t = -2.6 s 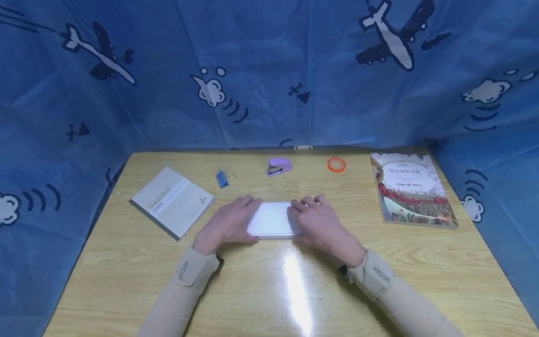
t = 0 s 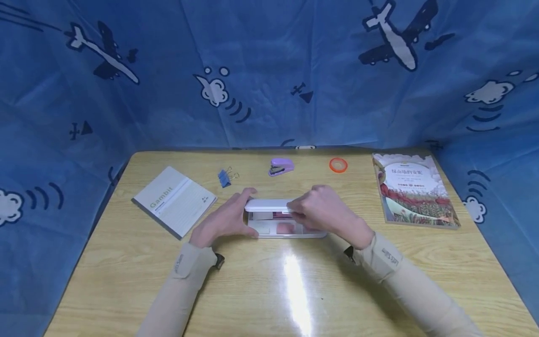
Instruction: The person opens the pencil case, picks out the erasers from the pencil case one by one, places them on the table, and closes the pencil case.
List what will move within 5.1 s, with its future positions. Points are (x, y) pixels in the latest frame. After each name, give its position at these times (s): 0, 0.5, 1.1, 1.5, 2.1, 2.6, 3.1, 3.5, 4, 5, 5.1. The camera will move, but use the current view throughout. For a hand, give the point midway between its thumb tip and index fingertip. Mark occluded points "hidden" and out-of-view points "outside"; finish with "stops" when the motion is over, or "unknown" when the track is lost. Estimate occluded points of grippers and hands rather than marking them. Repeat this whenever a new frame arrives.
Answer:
white plastic pencil case: (281, 217) (286, 215) (286, 209) (287, 205) stops
white eraser: (263, 215) (263, 215) (263, 215) (263, 215) (263, 215) (263, 215) (263, 215) (263, 215) (262, 215) (324, 193) (332, 194)
right hand: (298, 210) (292, 195) (293, 182) (294, 177) (295, 176) (296, 177) (280, 203) (272, 210) (271, 210) (328, 191) (335, 192)

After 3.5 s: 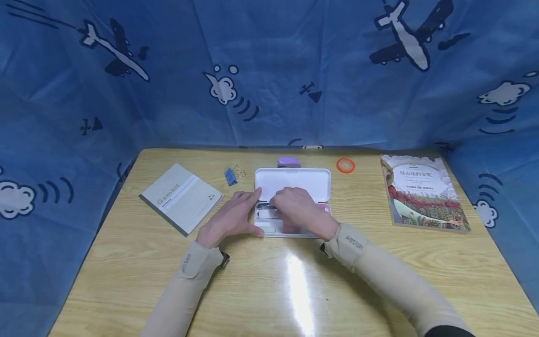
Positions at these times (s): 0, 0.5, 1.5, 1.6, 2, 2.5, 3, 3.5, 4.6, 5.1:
white eraser: (268, 213) (269, 214) (330, 194) (339, 195) (347, 202) stops
right hand: (278, 210) (277, 210) (335, 192) (342, 193) (350, 199) (347, 199) (347, 199) (346, 193) (292, 208) (292, 211)

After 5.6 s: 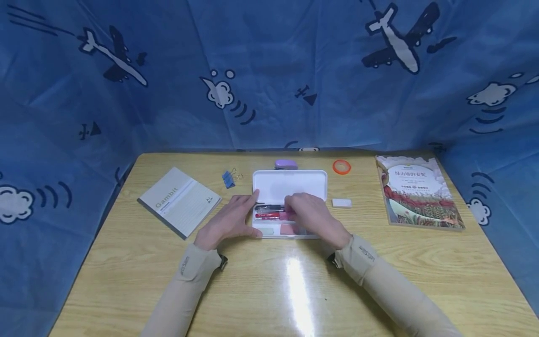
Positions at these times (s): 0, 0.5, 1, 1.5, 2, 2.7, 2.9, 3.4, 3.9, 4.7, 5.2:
pink eraser: (288, 214) (305, 207) (341, 199) (369, 204) stops
pink eraser: (314, 210) (314, 210) (314, 210) (314, 210) (314, 210) (314, 210) (314, 210) (314, 210) (314, 210) (313, 210) (327, 201)
right hand: (288, 213) (307, 205) (339, 197) (368, 201) (368, 204) (365, 202) (365, 200) (346, 194) (320, 202) (311, 207) (324, 199)

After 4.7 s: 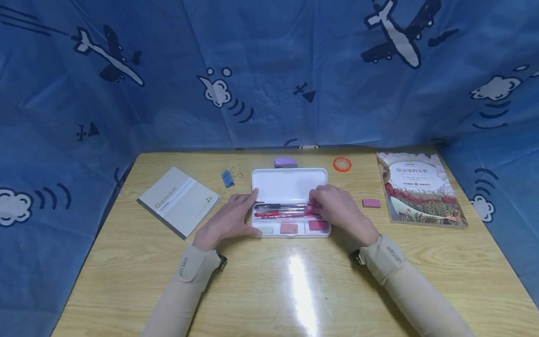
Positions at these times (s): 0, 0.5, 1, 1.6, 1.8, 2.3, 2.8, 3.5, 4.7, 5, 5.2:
pink eraser: (313, 209) (327, 199) (347, 211) (347, 218) stops
right hand: (311, 206) (324, 197) (349, 209) (344, 215) (345, 214) (346, 213) (322, 206) (273, 228) (272, 231) (273, 225) (279, 221)

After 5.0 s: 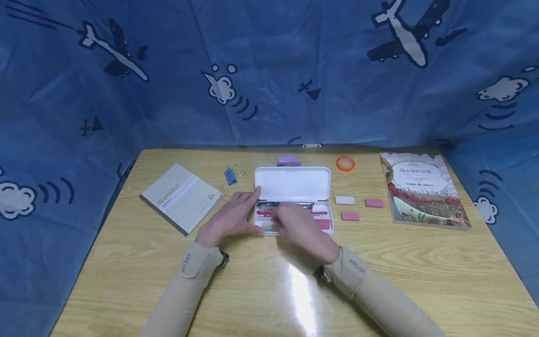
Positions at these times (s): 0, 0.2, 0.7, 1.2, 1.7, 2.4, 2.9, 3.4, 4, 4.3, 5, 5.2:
pale green eraser: (269, 226) (275, 223) (321, 207) (368, 210) (378, 219) stops
salmon pink eraser: (291, 226) (291, 226) (291, 226) (291, 226) (291, 226) (291, 226) (291, 226) (291, 226) (291, 226) (288, 227) (291, 226) (301, 221)
right hand: (275, 223) (281, 219) (325, 207) (367, 207) (376, 214) (381, 215) (367, 205) (310, 220) (293, 227) (288, 225) (291, 222) (300, 217)

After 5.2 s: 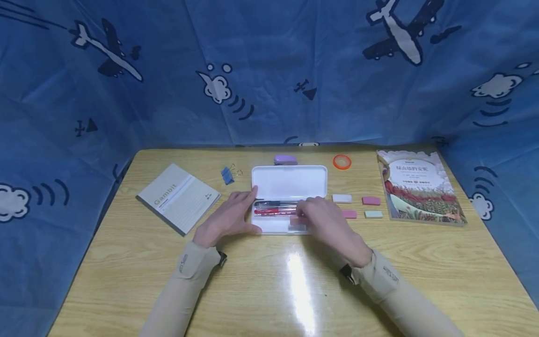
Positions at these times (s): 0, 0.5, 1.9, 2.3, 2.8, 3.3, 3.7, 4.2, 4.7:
salmon pink eraser: (298, 220) (333, 223) (350, 233) (350, 233) hidden hidden hidden hidden hidden
right hand: (297, 216) (334, 219) (350, 226) (349, 225) (329, 217) (319, 221) (316, 222) (317, 222) (321, 214)

